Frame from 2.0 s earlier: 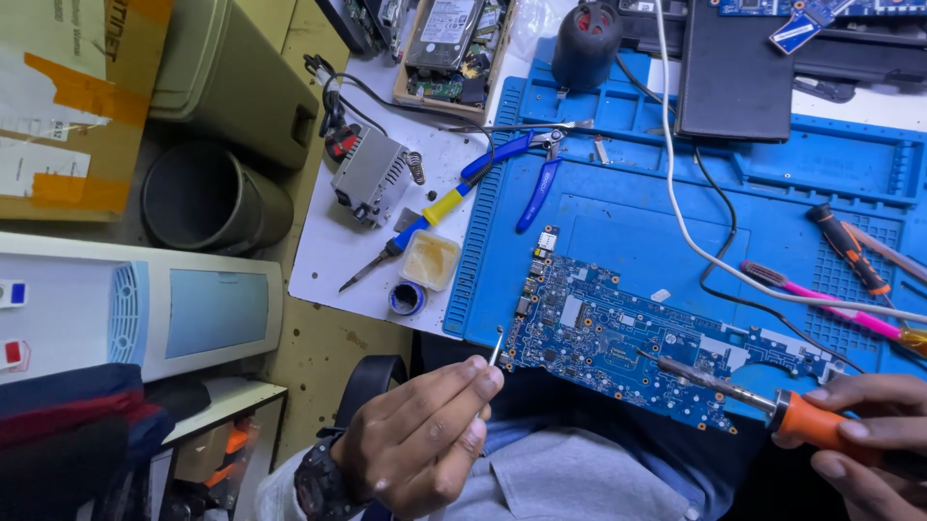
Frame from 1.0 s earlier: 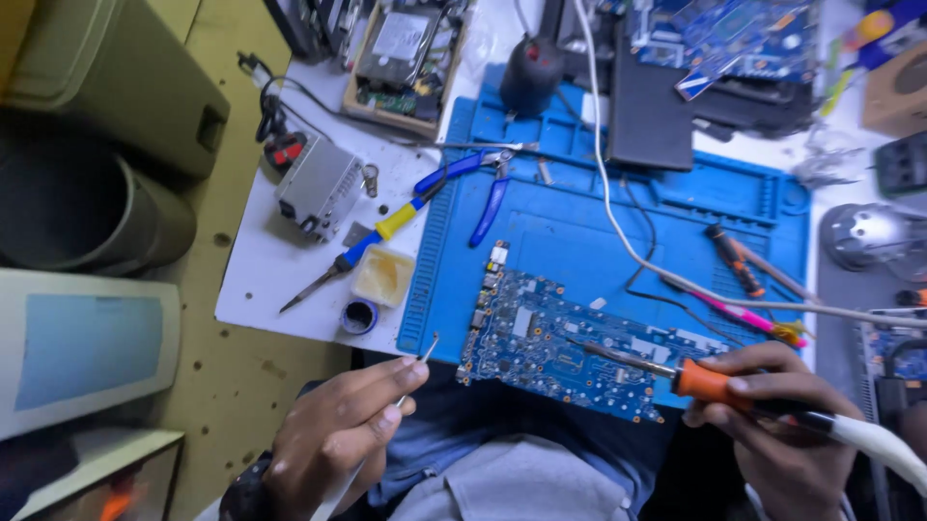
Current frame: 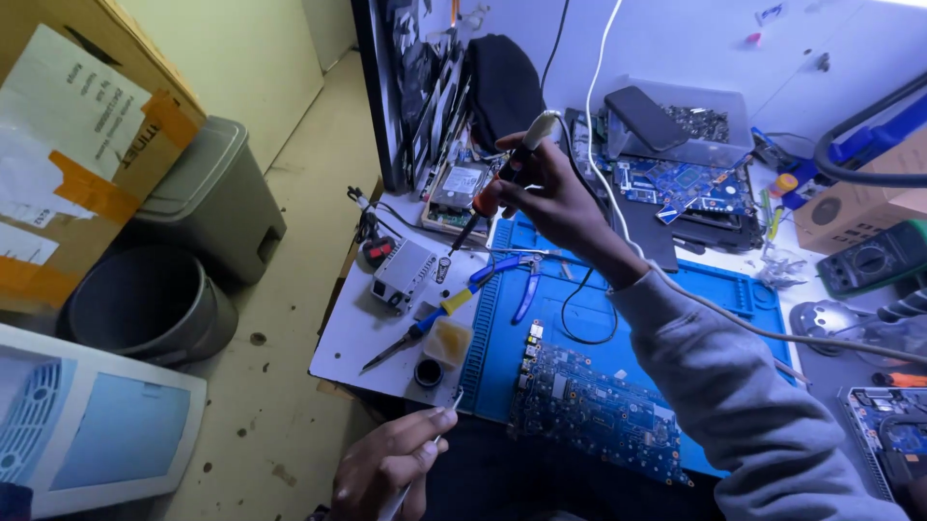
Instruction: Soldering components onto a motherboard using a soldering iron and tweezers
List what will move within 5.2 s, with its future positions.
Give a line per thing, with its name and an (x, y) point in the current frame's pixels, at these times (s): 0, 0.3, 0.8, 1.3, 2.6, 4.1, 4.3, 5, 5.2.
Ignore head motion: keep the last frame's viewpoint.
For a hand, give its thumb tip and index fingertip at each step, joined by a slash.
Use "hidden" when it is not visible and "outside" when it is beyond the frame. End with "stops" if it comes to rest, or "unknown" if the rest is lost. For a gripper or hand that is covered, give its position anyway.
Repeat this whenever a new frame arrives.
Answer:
orange-handled soldering iron: (488, 201) (473, 211) (460, 211) (480, 212) (491, 202) stops
left hand: (426, 446)/(434, 453) (429, 441)/(434, 448) (426, 434)/(429, 448) (430, 432)/(431, 447) (428, 432)/(430, 443) (451, 431)/(450, 446) (439, 442)/(441, 442) (447, 453)/(447, 451) (446, 441)/(441, 457)
right hand: (495, 187)/(500, 148) (478, 199)/(477, 160) (462, 204)/(471, 177) (492, 211)/(488, 185) (498, 224)/(503, 185) outside outside outside outside

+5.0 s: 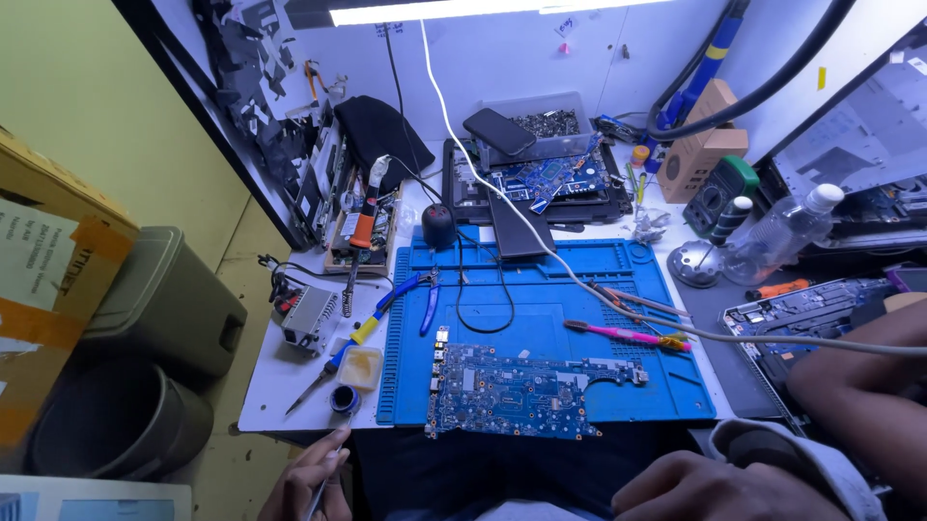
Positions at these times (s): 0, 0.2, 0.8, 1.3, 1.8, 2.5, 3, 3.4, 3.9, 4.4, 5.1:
metal tweezers: (324, 475) (320, 471) (299, 466) (304, 435) (327, 402) (331, 400) (331, 402) (331, 402) (332, 405) (329, 404) (306, 431)
thin metal spatula: hidden hidden (417, 487) (387, 412) (395, 405) (415, 401) (408, 398) (406, 400) (403, 400) stops
left hand: (342, 455)/(339, 454) (335, 444)/(334, 460) (317, 442)/(310, 457) (317, 427)/(312, 420) (327, 410)/(326, 415) (334, 414)/(334, 420) (334, 419)/(333, 423) (335, 418)/(333, 424) (336, 422)/(333, 428) (334, 419)/(331, 425) (315, 432)/(310, 421)
right hand: outside outside (422, 498)/(397, 512) (378, 423)/(377, 416) (383, 418)/(384, 405) (394, 409)/(385, 409) (390, 404)/(380, 405) stops

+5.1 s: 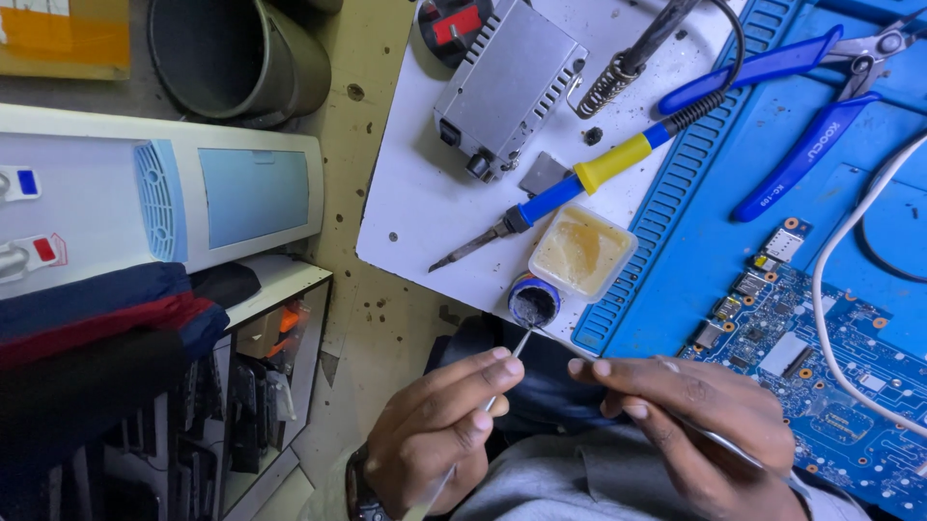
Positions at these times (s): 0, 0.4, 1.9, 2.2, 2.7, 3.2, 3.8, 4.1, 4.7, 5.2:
metal tweezers: (472, 426) (465, 424) (466, 416) (460, 415) (455, 409) (450, 407) stops
thin metal spatula: (659, 404) (657, 401) (673, 429) (677, 427) (676, 421) (672, 423) (648, 417) (647, 420) (667, 426) (669, 424)
left hand: (486, 418)/(483, 416) (476, 415)/(477, 410) (497, 398)/(472, 411) (496, 392)/(471, 409) (485, 391)/(466, 399) (482, 390)/(455, 396) (481, 386)/(455, 396) stops
right hand: (626, 400)/(597, 376) (627, 398)/(599, 376) (634, 414)/(606, 378) (642, 415)/(620, 379) (647, 413)/(623, 378) (629, 414)/(605, 379) (611, 430)/(586, 385) (616, 433)/(585, 387) (635, 418)/(610, 379) (633, 414)/(613, 379)

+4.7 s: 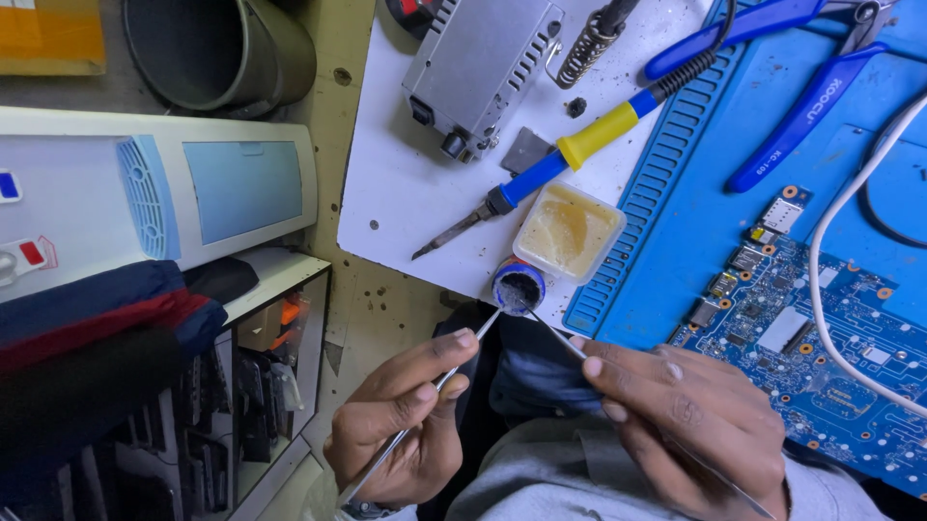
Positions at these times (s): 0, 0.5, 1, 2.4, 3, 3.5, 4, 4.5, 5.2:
metal tweezers: (420, 405) (422, 398) (422, 399) (419, 404) (421, 404) (420, 440) (413, 502) outside outside
thin metal spatula: (649, 415) (652, 413) (650, 410) (615, 405) (635, 418) (732, 451) outside outside outside
left hand: (455, 384)/(424, 394) (458, 376)/(426, 389) (456, 377)/(426, 390) (455, 384)/(426, 392) (452, 383)/(428, 391) (465, 405)/(435, 434) (455, 486)/(431, 511) outside outside
right hand: (617, 407)/(590, 368) (615, 403)/(593, 369) (615, 396)/(594, 363) (603, 418)/(568, 375) (611, 419)/(579, 373) (731, 456)/(689, 387) outside/(645, 455) outside outside/(620, 506)

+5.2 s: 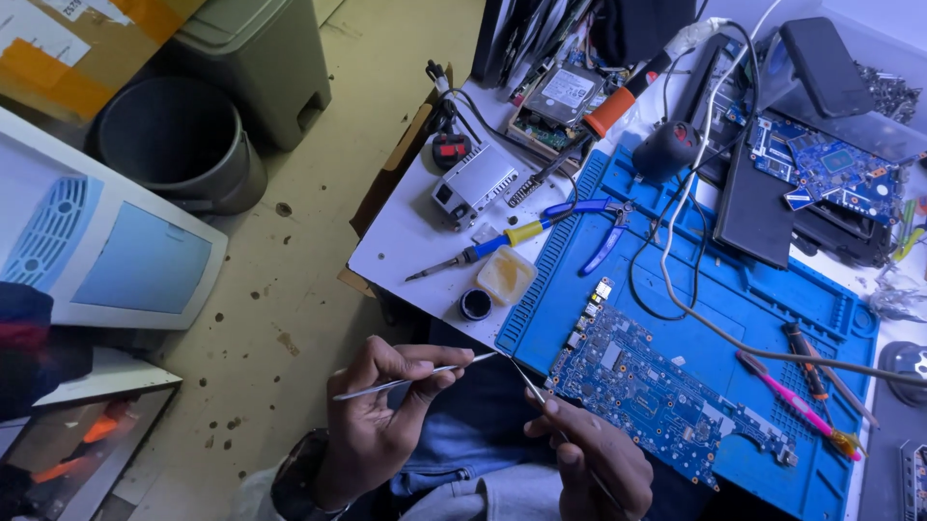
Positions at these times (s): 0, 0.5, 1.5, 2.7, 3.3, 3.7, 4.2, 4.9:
orange-handled soldering iron: (610, 111) (610, 111) (610, 111) (610, 111) (610, 111) (610, 111) (610, 111) (621, 134)
metal tweezers: (414, 376) (409, 378) (411, 378) (407, 381) (404, 393) (410, 391) stops
thin metal spatula: (565, 431) (550, 430) (544, 434) (575, 446) (662, 334) (711, 270) stops
right hand: (563, 444)/(547, 406) (539, 448)/(532, 407) (528, 455)/(525, 413) (578, 491)/(566, 430) (789, 327)/(779, 292) (696, 318)/(713, 259) (586, 219)/(637, 147) (643, 106)/(655, 94)

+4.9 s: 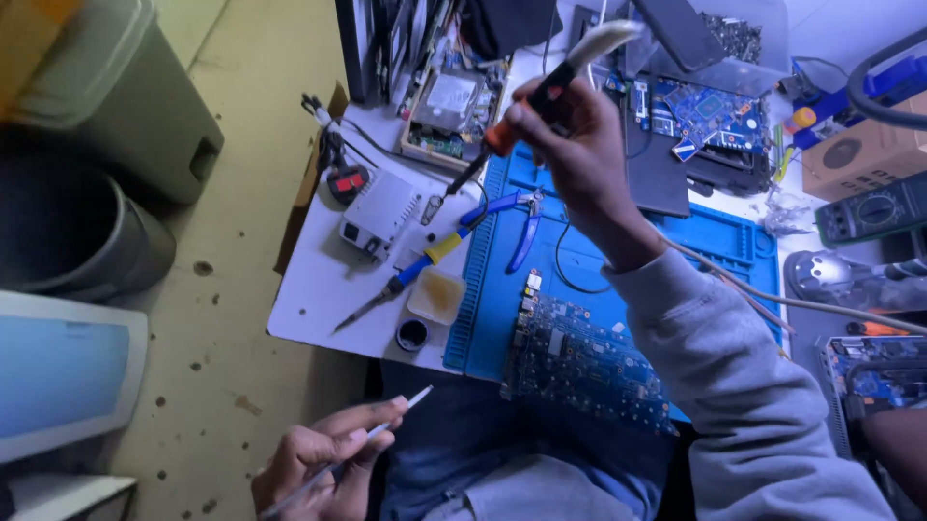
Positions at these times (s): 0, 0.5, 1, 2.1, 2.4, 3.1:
orange-handled soldering iron: (503, 136) (501, 295) (641, 386) (721, 395) (701, 430) (667, 411)
metal tweezers: (348, 452) (310, 454) (470, 466) (552, 346) (545, 343) (551, 360)
left hand: (376, 425)/(356, 453) (285, 472)/(305, 450) outside/(441, 505) (566, 345)/(562, 340) (557, 339)/(557, 338) (560, 355)/(566, 351)
right hand: (513, 108)/(523, 93) (527, 322)/(504, 307) (673, 420)/(665, 393) (745, 396)/(741, 388) (704, 434)/(713, 419) (682, 425)/(677, 405)

